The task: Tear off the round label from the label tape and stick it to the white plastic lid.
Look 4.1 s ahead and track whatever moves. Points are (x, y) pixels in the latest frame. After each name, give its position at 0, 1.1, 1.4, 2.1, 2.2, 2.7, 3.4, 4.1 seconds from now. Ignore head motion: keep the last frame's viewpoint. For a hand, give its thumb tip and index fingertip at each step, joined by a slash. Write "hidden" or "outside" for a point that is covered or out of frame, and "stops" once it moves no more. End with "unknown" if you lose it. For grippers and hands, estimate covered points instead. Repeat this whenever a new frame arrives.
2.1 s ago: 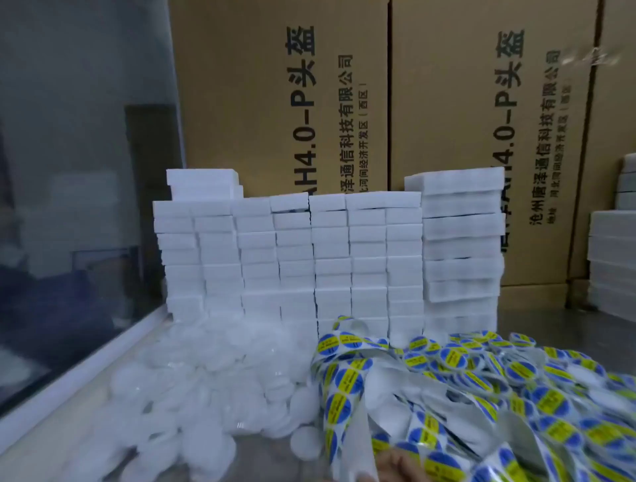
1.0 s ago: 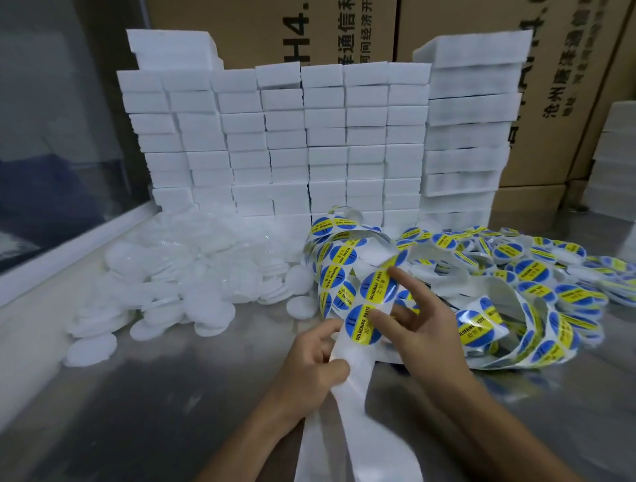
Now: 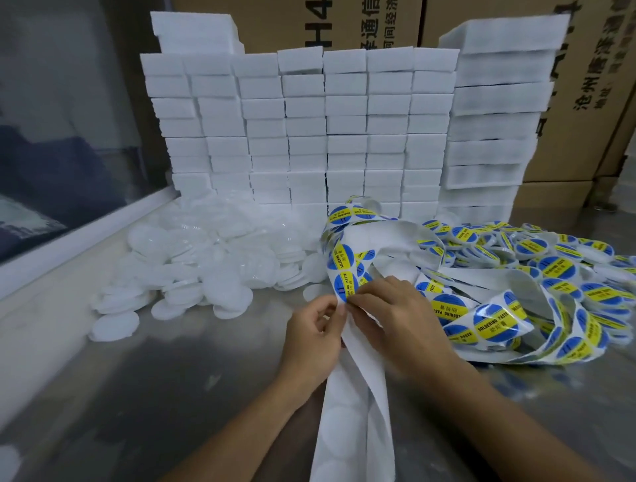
round blue and yellow label: (345, 285) (360, 270) (351, 267) (379, 262) (387, 255) (399, 247) (365, 275) (362, 278)
round white plastic lid: (317, 293) (317, 293) (318, 294) (348, 282) (354, 282) (367, 280) (361, 278) (361, 279)
left hand: (344, 303)/(358, 308) (336, 307)/(325, 287) (335, 307)/(326, 292) (358, 291)/(337, 262) (363, 293)/(342, 261) (353, 286)/(344, 269) (347, 286)/(340, 276) (350, 287)/(342, 278)
right hand: (352, 305)/(353, 303) (367, 286)/(367, 277) (361, 294)/(360, 278) (387, 270)/(390, 268) (384, 270)/(396, 258) (379, 278)/(407, 250) (378, 276)/(377, 274) (377, 280)/(376, 278)

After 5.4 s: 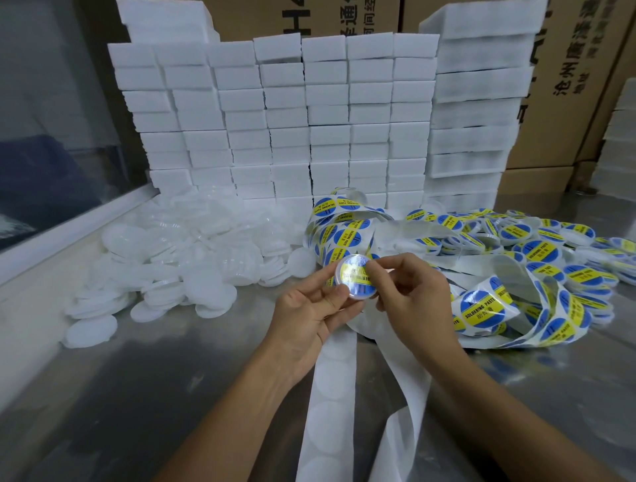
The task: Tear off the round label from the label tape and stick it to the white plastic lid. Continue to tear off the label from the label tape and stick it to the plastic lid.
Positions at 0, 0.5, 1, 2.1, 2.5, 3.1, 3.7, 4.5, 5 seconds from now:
round blue and yellow label: (357, 276) (355, 281) (349, 282) (349, 287) (349, 284) (457, 217) hidden hidden hidden
round white plastic lid: (357, 276) (355, 281) (349, 282) (349, 287) (349, 284) (457, 217) hidden hidden hidden
round blue and yellow label: hidden hidden hidden hidden hidden (374, 267) (374, 269) (361, 269) (358, 268)
left hand: (346, 290)/(347, 262) (343, 289)/(347, 264) (330, 276)/(337, 271) (336, 281)/(332, 274) (334, 275)/(331, 274) (382, 310)/(366, 305) (387, 313)/(371, 314) (347, 295)/(356, 291) (347, 297)/(355, 300)
right hand: (364, 265)/(372, 271) (358, 270)/(365, 267) (348, 283)/(355, 263) (364, 274)/(357, 268) (337, 303)/(341, 270) (453, 209)/(462, 212) (411, 208)/(415, 221) (361, 280)/(353, 263) (360, 284)/(351, 262)

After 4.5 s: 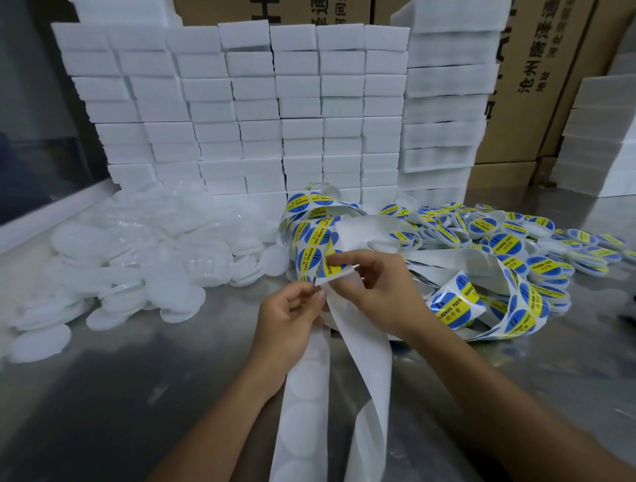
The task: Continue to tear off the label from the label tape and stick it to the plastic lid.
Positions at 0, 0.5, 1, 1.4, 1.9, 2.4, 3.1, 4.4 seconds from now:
round blue and yellow label: (333, 267) (329, 266) (347, 244) (332, 247) (318, 263) (330, 256) (321, 260) (345, 240)
round white plastic lid: hidden hidden hidden (187, 298) (187, 298) (187, 297) (205, 298) (316, 269)
left hand: (319, 294)/(328, 290) (319, 296)/(327, 299) (321, 299)/(331, 301) (319, 302)/(326, 309) (220, 306)/(178, 272) (187, 298)/(174, 291) (214, 293)/(187, 281) (310, 284)/(296, 254)
right hand: (333, 279)/(324, 261) (332, 283)/(322, 261) (342, 250)/(356, 242) (333, 258)/(343, 246) (331, 266)/(335, 247) (332, 262)/(334, 260) (329, 264)/(330, 264) (331, 266)/(354, 248)

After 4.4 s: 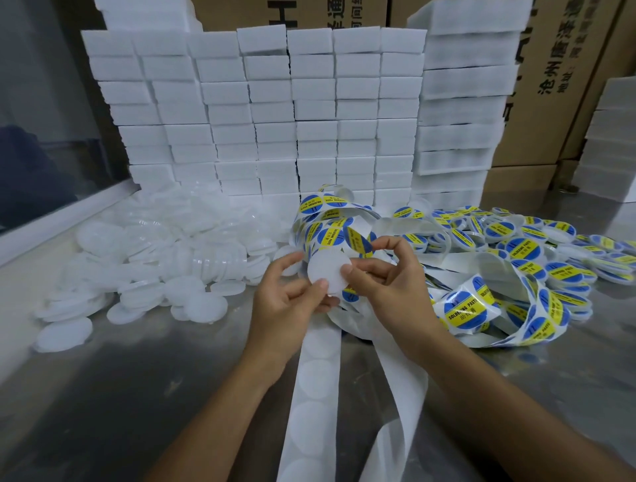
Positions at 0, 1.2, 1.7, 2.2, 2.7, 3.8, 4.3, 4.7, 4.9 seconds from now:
round blue and yellow label: (358, 241) (324, 268) (323, 270) (328, 268) (335, 273) (328, 297) (335, 288) (330, 283) (323, 283)
round white plastic lid: (329, 269) (322, 270) (322, 270) (326, 268) (334, 273) (328, 296) (336, 287) (331, 282) (323, 282)
left hand: (323, 285)/(309, 254) (312, 277)/(316, 264) (315, 278)/(314, 271) (327, 287)/(320, 278) (325, 282)/(324, 281) (319, 272)/(323, 277) (318, 276)/(327, 274) (313, 277)/(314, 266) (305, 270)/(308, 269)
right hand: (344, 267)/(367, 249) (339, 269)/(339, 264) (340, 273)/(341, 268) (342, 267)/(354, 259) (344, 264)/(344, 266) (318, 287)/(333, 278) (322, 285)/(343, 269) (331, 281)/(326, 251) (313, 310)/(322, 255)

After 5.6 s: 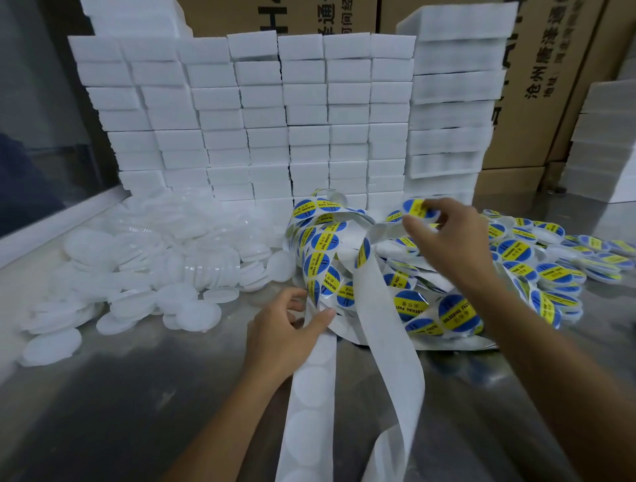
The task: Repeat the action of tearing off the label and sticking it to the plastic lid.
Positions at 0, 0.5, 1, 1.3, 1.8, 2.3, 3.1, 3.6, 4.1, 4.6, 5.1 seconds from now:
round blue and yellow label: (363, 252) (363, 252) (363, 252) (355, 261) (324, 249) (317, 263) (315, 268) (312, 270) (333, 263) (309, 263) (316, 273)
left hand: (333, 309)/(313, 299) (332, 309)/(312, 308) (331, 308)/(310, 309) (332, 307)/(312, 307) (300, 280)/(321, 279) (308, 283)/(309, 278) (310, 282)/(318, 279) (315, 283)/(324, 280) (285, 302)/(294, 292) (282, 300)/(260, 327) (249, 317)/(253, 301)
right hand: (407, 212)/(420, 201) (452, 238)/(460, 241) (357, 227)/(383, 207) (367, 258)/(358, 231) (334, 292)/(329, 227) (325, 289)/(320, 254) (323, 278)/(327, 276) (322, 281)/(323, 272) (351, 251)/(351, 259) (328, 270)/(326, 253) (331, 266)/(330, 251)

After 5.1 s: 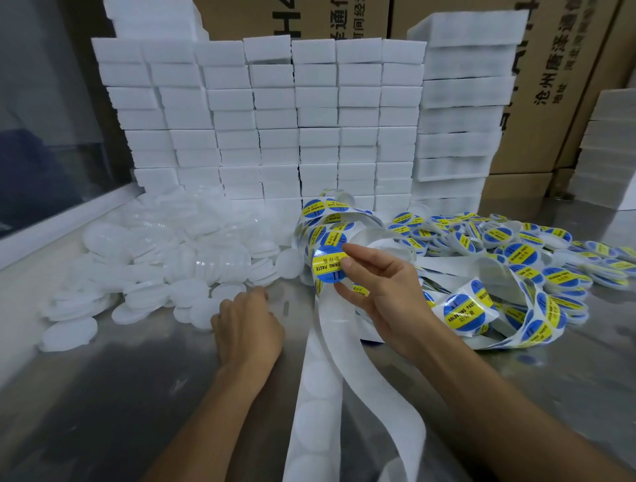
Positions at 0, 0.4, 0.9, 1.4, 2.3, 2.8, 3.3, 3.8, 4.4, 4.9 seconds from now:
round blue and yellow label: (330, 264) (337, 253) (347, 231) (342, 254) (322, 272) (323, 273) (325, 266) (338, 272) (341, 274) (322, 276)
round white plastic lid: hidden (269, 275) (324, 269) (312, 275) (320, 273) (322, 274) (323, 267) (336, 273) (339, 275) (322, 276)
left hand: (258, 311)/(262, 296) (271, 277)/(281, 264) (307, 272)/(310, 257) (301, 283)/(295, 275) (310, 281)/(304, 273) (313, 282)/(304, 274) (320, 279)/(320, 254) (334, 287)/(345, 262) (333, 294)/(339, 264) (305, 271)/(319, 275)
right hand: (341, 262)/(340, 248) (347, 255)/(347, 250) (329, 273)/(349, 231) (350, 255)/(351, 249) (334, 269)/(337, 262) (336, 270)/(337, 266) (322, 273)/(330, 250) (327, 268)/(349, 266) (323, 271)/(339, 263) (320, 287)/(325, 260)

